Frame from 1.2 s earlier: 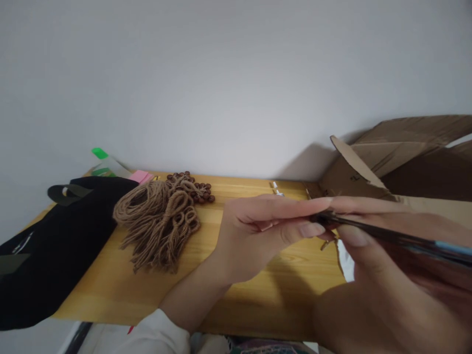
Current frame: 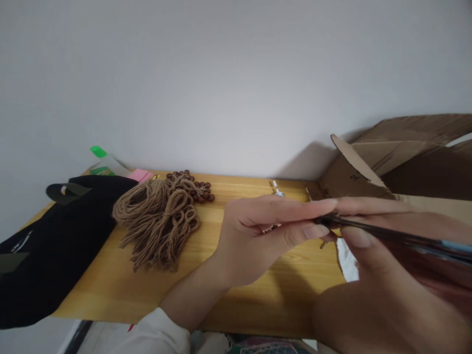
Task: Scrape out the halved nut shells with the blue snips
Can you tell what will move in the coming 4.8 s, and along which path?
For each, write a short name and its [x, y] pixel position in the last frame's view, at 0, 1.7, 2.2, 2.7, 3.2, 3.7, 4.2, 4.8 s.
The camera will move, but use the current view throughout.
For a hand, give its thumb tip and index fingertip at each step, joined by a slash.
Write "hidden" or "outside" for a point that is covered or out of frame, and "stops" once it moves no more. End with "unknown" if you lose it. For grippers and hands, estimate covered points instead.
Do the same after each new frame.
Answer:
blue-handled snips: [420, 242] hidden [438, 237] [428, 238] [427, 243] [422, 239] [417, 232] [434, 234]
left hand: [331, 236]/[343, 206] [353, 250]/[361, 210] [357, 254]/[356, 211] [330, 240]/[341, 210] [332, 236]/[341, 208] [329, 231]/[343, 208] [324, 229]/[335, 206] [333, 235]/[346, 208]

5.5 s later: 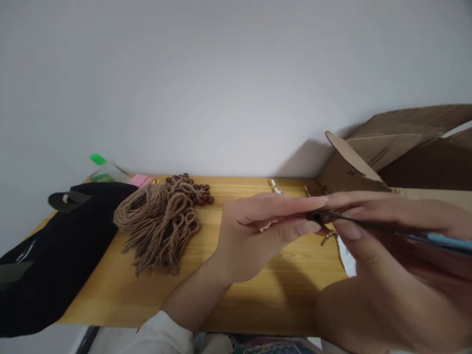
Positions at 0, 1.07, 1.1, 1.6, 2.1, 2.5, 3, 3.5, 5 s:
blue-handled snips: [413, 235] [409, 232] [410, 232] [429, 233] [423, 234] [428, 238] [427, 237] [431, 240] [434, 239]
dark halved nut shell: [318, 216] [316, 216] [317, 217] [324, 223] [322, 219] [322, 221] [323, 222] [324, 223] [327, 227]
left hand: [323, 230]/[328, 201] [324, 226]/[340, 200] [324, 227]/[342, 201] [338, 233]/[351, 210] [335, 225]/[342, 204] [336, 228]/[341, 206] [336, 233]/[348, 207] [331, 233]/[346, 206] [329, 230]/[363, 214]
right hand: [333, 215]/[348, 220] [337, 240]/[363, 232] [340, 243]/[367, 233] [338, 221]/[343, 226] [337, 216]/[353, 223] [335, 225]/[350, 230] [342, 224]/[360, 227] [341, 230]/[359, 234] [345, 225]/[355, 233]

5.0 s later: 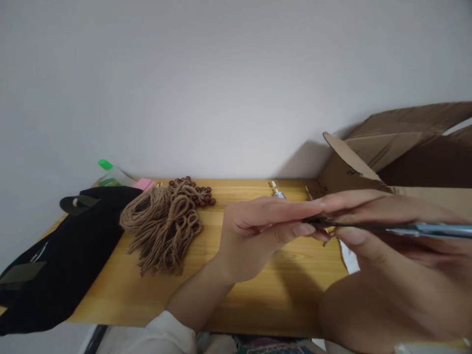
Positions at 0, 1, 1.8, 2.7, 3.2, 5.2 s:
blue-handled snips: [409, 230] [396, 211] [376, 212] [373, 208] [362, 216] hidden
dark halved nut shell: [315, 222] [305, 205] [295, 199] [297, 200] [298, 199] [310, 210]
left hand: [318, 225]/[343, 208] [314, 210]/[307, 194] [307, 203]/[298, 191] [310, 205]/[295, 192] [310, 208]/[297, 193] [316, 223]/[321, 199]
right hand: [334, 220]/[341, 228] [332, 195]/[336, 198] [313, 202]/[327, 192] [312, 202]/[319, 199] [309, 210]/[317, 191] unknown

